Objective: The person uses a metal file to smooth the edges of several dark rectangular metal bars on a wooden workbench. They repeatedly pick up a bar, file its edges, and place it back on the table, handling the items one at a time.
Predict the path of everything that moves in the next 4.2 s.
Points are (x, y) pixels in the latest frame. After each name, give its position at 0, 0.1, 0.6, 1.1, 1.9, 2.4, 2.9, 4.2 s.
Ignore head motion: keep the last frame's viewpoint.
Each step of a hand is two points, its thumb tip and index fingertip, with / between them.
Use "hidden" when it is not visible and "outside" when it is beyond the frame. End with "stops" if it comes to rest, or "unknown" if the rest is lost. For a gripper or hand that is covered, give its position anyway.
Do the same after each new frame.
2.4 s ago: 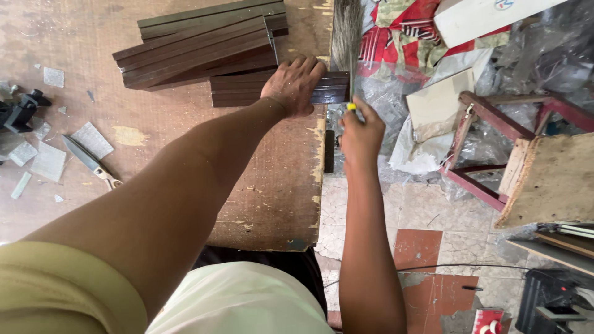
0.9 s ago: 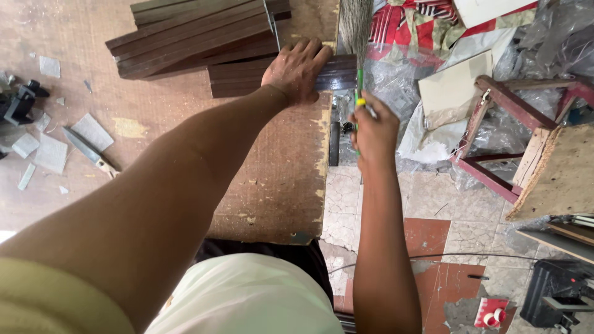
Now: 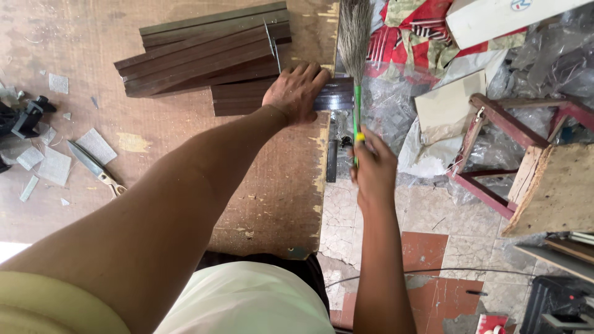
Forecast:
metal file with yellow and black handle: (359, 125) (362, 132) (359, 127) (363, 136) (361, 128) (358, 119) (355, 102) (377, 127)
dark brown rectangular metal bar: (283, 96) (285, 94) (284, 97) (284, 95) (281, 94) (281, 96) (279, 94) (289, 113)
left hand: (309, 109)/(324, 77) (309, 110)/(325, 77) (311, 109)/(324, 79) (317, 91)/(324, 82) (314, 91)/(321, 82) (315, 90)/(320, 82) (314, 90)/(320, 79) (311, 122)/(318, 86)
right hand: (357, 149)/(362, 130) (358, 151)/(362, 133) (355, 147)/(358, 130) (358, 156)/(363, 138) (356, 150)/(359, 132) (353, 139)/(355, 120) (353, 120)/(355, 104) (373, 155)/(380, 133)

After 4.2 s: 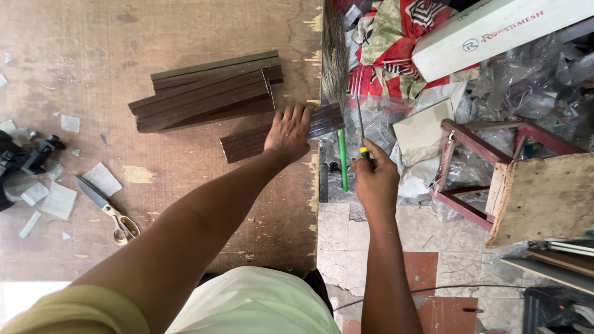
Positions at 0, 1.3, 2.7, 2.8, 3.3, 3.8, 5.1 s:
metal file with yellow and black handle: (362, 136) (348, 153) (355, 139) (358, 142) (339, 118) (341, 121) (348, 124)
dark brown rectangular metal bar: (283, 134) (283, 138) (277, 127) (279, 130) (281, 129) (283, 127) (276, 144)
left hand: (303, 140)/(307, 109) (302, 132)/(305, 111) (300, 130)/(294, 106) (299, 130)/(294, 106) (298, 126)/(293, 126) (299, 122)/(294, 118) (295, 140)/(301, 111)
right hand: (361, 161)/(365, 141) (347, 168)/(349, 155) (352, 161)/(356, 144) (355, 167)/(359, 147) (335, 135)/(344, 116) (335, 137)/(345, 118) (343, 144)/(347, 128)

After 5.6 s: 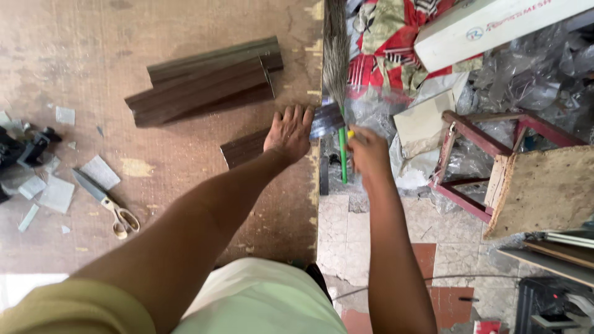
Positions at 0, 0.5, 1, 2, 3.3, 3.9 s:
metal file with yellow and black handle: (348, 123) (348, 120) (350, 135) (345, 119) (340, 140) (347, 125)
dark brown rectangular metal bar: (282, 136) (280, 116) stops
left hand: (302, 130)/(307, 106) (301, 115)/(310, 94) (299, 116)/(310, 93) stops
right hand: (350, 141)/(349, 127) (348, 139)/(350, 121) (352, 155)/(353, 138) (346, 139)/(347, 123) (338, 156)/(341, 142) (349, 142)/(350, 128)

